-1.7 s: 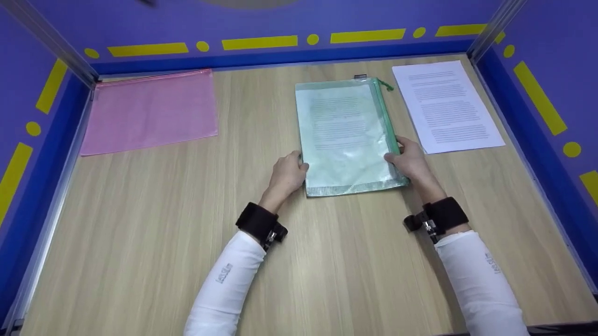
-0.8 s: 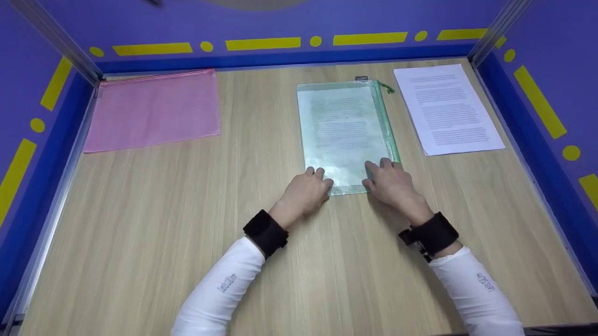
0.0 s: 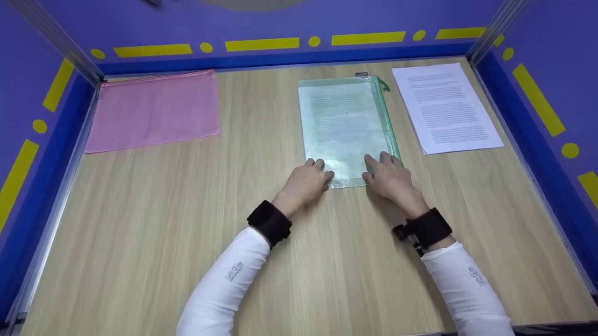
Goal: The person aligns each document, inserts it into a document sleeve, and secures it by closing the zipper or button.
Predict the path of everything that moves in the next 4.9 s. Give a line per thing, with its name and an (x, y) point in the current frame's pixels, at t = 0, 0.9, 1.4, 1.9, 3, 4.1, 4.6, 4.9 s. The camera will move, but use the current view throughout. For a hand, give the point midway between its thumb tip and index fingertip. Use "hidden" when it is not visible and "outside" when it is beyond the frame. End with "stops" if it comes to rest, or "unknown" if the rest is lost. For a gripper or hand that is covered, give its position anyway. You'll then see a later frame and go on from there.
green zipper sleeve with document: (347, 130) (351, 116) stops
pink sleeve with red zipper: (155, 112) (155, 112) (155, 112) (155, 112) (156, 110) (190, 117) (207, 123) (212, 130)
left hand: (332, 185) (337, 170) (335, 169) (294, 166) (221, 144) (231, 173) (236, 185) (242, 193)
right hand: (369, 168) (372, 154) (373, 152) (360, 150) (338, 155) stops

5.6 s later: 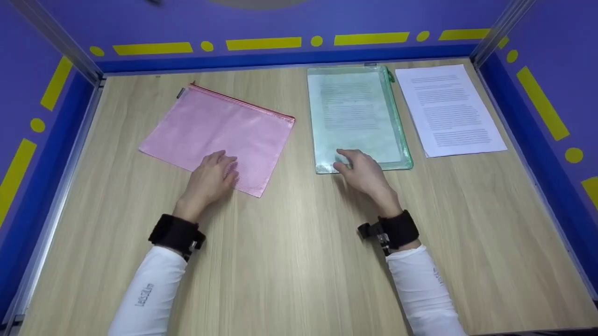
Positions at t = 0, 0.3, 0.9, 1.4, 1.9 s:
pink sleeve with red zipper: (221, 137) (221, 138) (228, 147) (233, 150) (233, 150)
left hand: (240, 170) (230, 164) (243, 173) (230, 169) (217, 169)

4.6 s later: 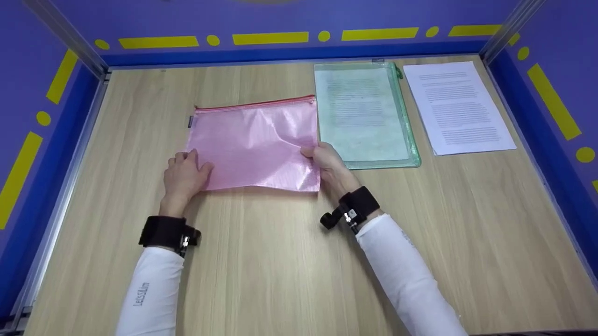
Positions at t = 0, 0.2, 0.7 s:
pink sleeve with red zipper: (254, 146) (261, 145) (268, 148)
left hand: (206, 160) (203, 160) (217, 167)
right hand: (304, 153) (310, 152) (318, 153)

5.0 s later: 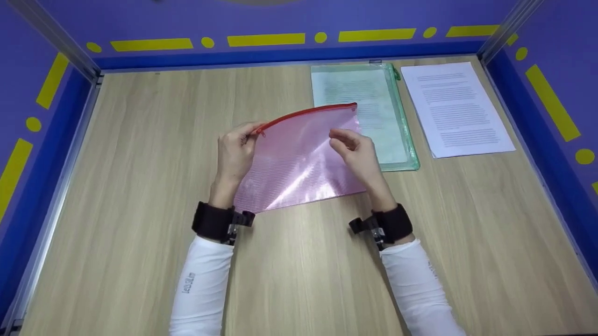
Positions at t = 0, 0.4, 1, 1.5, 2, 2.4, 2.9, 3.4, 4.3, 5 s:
pink sleeve with red zipper: (306, 159) (310, 162) (312, 163) stops
left hand: (265, 131) (269, 138) (272, 144) stops
right hand: (333, 140) (306, 152) (295, 159) (279, 162) (279, 159) (280, 155) (281, 153) (291, 142) (313, 129) (329, 123)

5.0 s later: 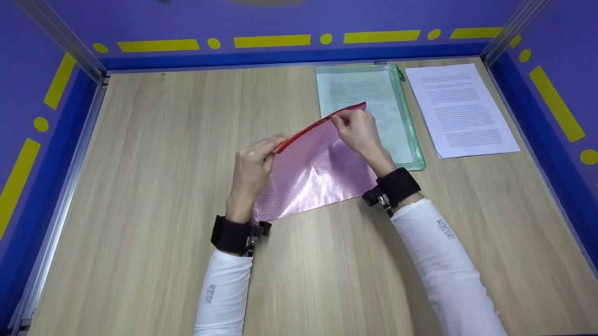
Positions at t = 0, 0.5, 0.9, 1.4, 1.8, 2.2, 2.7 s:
right hand: (336, 123) (346, 120) (356, 119) (369, 120) (379, 121) (382, 120) (389, 119)

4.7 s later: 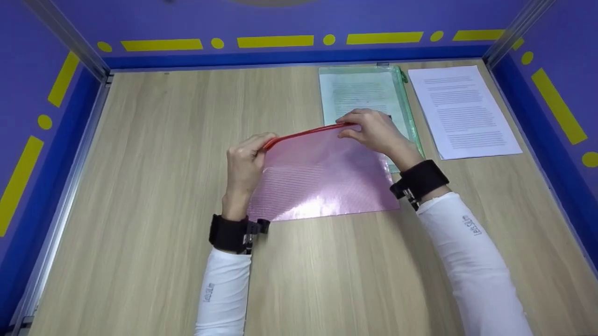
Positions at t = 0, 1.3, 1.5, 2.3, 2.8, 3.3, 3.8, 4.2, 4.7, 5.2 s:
pink sleeve with red zipper: (324, 172) (311, 134) (312, 123) (295, 113) (280, 125) (269, 140) (264, 141) (264, 142) (262, 142) (261, 138)
left hand: (276, 143) (258, 131) (273, 140) (264, 143) (249, 147) (240, 155) (222, 148) (234, 154) (274, 184) (271, 179)
right hand: (340, 134) (362, 126) (365, 126) (346, 137) (326, 159) (312, 168) (314, 171) (314, 178) (310, 189) (307, 190)

